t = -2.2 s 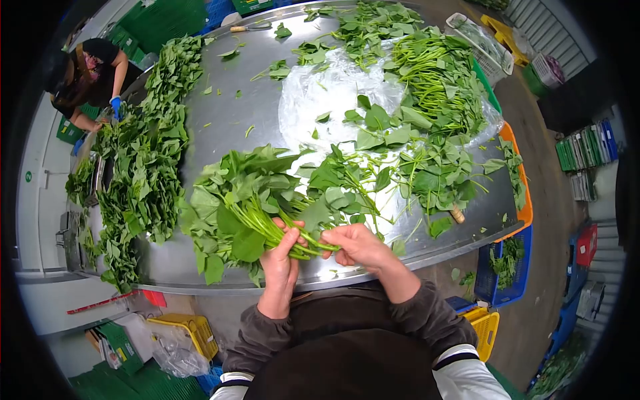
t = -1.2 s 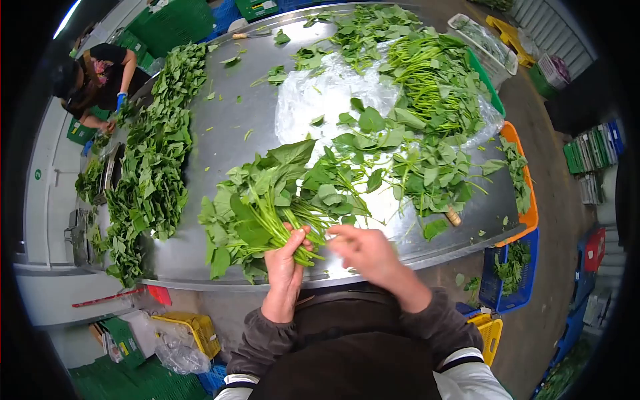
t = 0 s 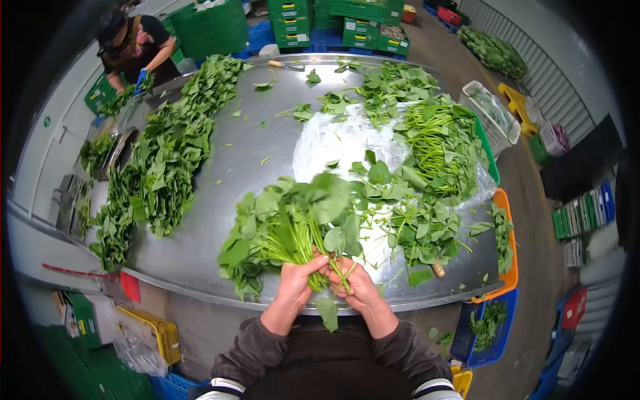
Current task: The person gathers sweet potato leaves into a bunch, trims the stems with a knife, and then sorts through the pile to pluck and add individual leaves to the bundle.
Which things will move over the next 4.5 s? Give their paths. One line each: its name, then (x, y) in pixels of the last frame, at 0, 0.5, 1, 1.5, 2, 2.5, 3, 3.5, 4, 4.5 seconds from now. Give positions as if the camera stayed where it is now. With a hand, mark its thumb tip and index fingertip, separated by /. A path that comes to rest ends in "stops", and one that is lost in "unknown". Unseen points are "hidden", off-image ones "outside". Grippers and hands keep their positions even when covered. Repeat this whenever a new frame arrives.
bunch of sweet potato leaves: (298, 225) (283, 232) (264, 230) (263, 232) (219, 246) (193, 238) (272, 234) (271, 237) (258, 235) (244, 257)
small cluster of leafy stems: hidden hidden hidden hidden (288, 234) (284, 234) (311, 225) hidden hidden hidden
left hand: (326, 257)/(317, 249) (319, 259)/(306, 254) (297, 254)/(286, 249) (288, 252)/(284, 247) (236, 246)/(243, 243) (207, 252)/(209, 254) (302, 263)/(296, 255) (306, 264)/(295, 256) (259, 265)/(266, 262) (306, 291)/(300, 280)
right hand: (338, 263)/(330, 269) (346, 259)/(342, 264) (326, 263)/(323, 259) (318, 254)/(316, 249) (311, 261)/(314, 262) (305, 267)/(308, 276) (318, 274)/(315, 286) (329, 269)/(325, 266) (309, 256)/(313, 238) (260, 235)/(260, 210)

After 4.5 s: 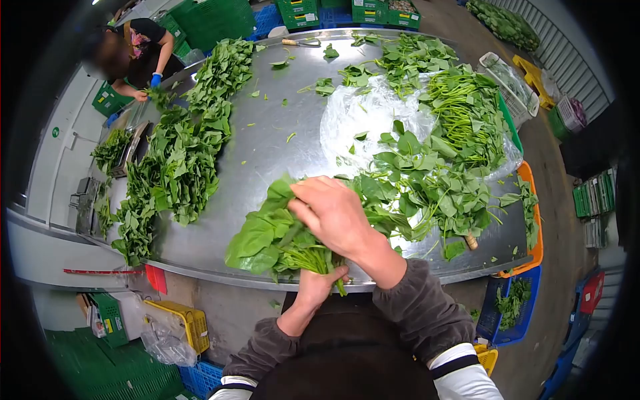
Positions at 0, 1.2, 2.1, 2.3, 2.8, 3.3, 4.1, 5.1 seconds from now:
bunch of sweet potato leaves: (280, 235) (243, 238) (285, 218) (286, 222) (251, 225) (225, 254) (259, 229) (281, 222)
small cluster of leafy stems: hidden hidden hidden hidden (315, 209) (319, 211) (294, 194) hidden
left hand: (345, 268)/(339, 256) (273, 256)/(269, 251) (325, 251)/(324, 239) (324, 250)/(317, 238) (295, 251)/(289, 239) (242, 253)/(244, 251) (311, 247)/(298, 239) (308, 255)/(313, 249)
right hand: (299, 210)/(297, 183) (331, 239)/(326, 245) (353, 227)/(352, 221) (330, 242)/(330, 236) (317, 244)/(317, 240) (344, 243)/(350, 240) (323, 249)/(326, 237) (435, 193)/(419, 184)

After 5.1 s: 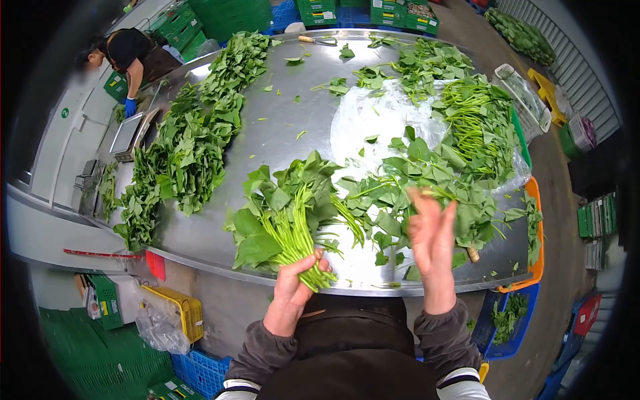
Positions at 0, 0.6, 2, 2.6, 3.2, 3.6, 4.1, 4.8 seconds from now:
bunch of sweet potato leaves: (285, 220) (296, 229) (285, 225) (296, 226) (235, 233) (238, 238) (230, 220) (281, 223)
small cluster of leafy stems: hidden hidden hidden hidden (331, 201) (326, 200) (332, 186) (333, 204)
left hand: (310, 256)/(315, 250) (327, 274)/(326, 252) (315, 268)/(314, 254) (326, 271)/(321, 253) (262, 251)/(261, 241) (250, 253)/(256, 243) (257, 248)/(254, 236) (320, 259)/(314, 245)
right hand: (442, 204)/(426, 194) (333, 258)/(327, 254) (333, 234)/(337, 210) (343, 239)/(350, 230) (399, 207)/(408, 195) (355, 241)/(362, 236) (353, 232)/(359, 232) (336, 253)/(336, 244)

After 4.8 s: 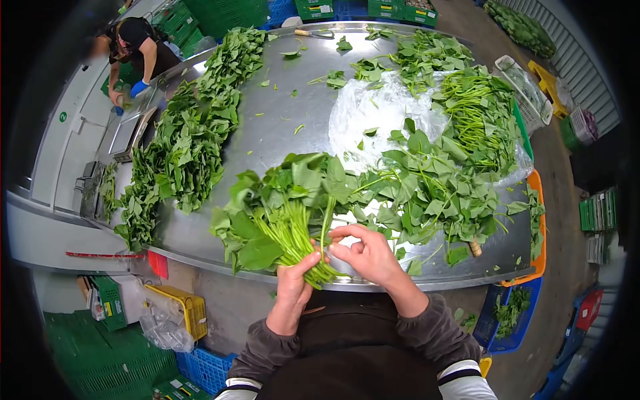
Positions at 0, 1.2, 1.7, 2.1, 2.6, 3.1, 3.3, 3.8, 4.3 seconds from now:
bunch of sweet potato leaves: (278, 220) (225, 237) (230, 230) (259, 228) (284, 228) (222, 238) (226, 244) (222, 229) (272, 217)
small cluster of leafy stems: (330, 200) (319, 183) (319, 183) (319, 183) (319, 183) (319, 183) (319, 183) (323, 181) (298, 189)
single sweet potato leaf: hidden hidden hidden hidden (307, 236) (346, 246) hidden hidden hidden
left hand: (318, 256)/(313, 241) (246, 247)/(246, 242) (256, 252)/(256, 244) (297, 257)/(294, 248) (292, 246)/(313, 245) (229, 244)/(241, 243) (226, 247)/(242, 246) (243, 250)/(245, 240) (315, 249)/(307, 238)
right hand: (334, 250)/(335, 241) (341, 223)/(340, 232) (325, 228)/(329, 241) (289, 218)/(292, 208) (315, 230)/(316, 221) (356, 240)/(354, 233) (346, 225)/(352, 226) (331, 232)/(338, 235) (328, 260)/(330, 256)

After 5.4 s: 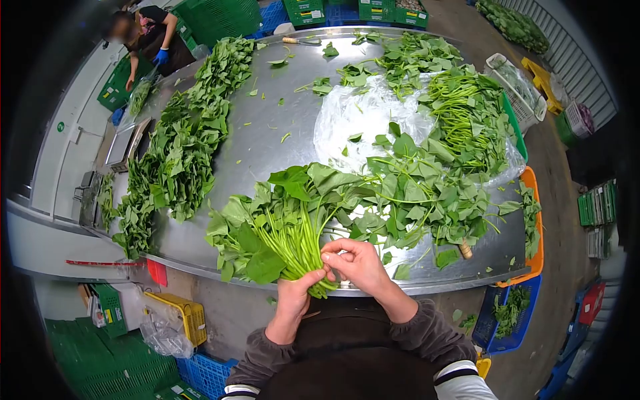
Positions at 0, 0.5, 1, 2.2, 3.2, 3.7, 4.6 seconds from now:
bunch of sweet potato leaves: (283, 228) (283, 234) (250, 259) (171, 176) (185, 170) hidden hidden
leafy sweet potato sprig: hidden hidden hidden hidden (328, 209) (328, 209) (316, 187)
left hand: (322, 272)/(321, 257) (307, 278)/(309, 260) (232, 294)/(248, 282) (166, 206)/(158, 202) (175, 184)/(171, 177) (281, 249)/(277, 228) (336, 216)/(344, 213)
right hand: (327, 256)/(323, 257) (325, 256)/(314, 242) (253, 290)/(210, 256) (154, 191)/(145, 180) (339, 181)/(342, 174) (380, 227)/(388, 216) (354, 231)/(348, 235)

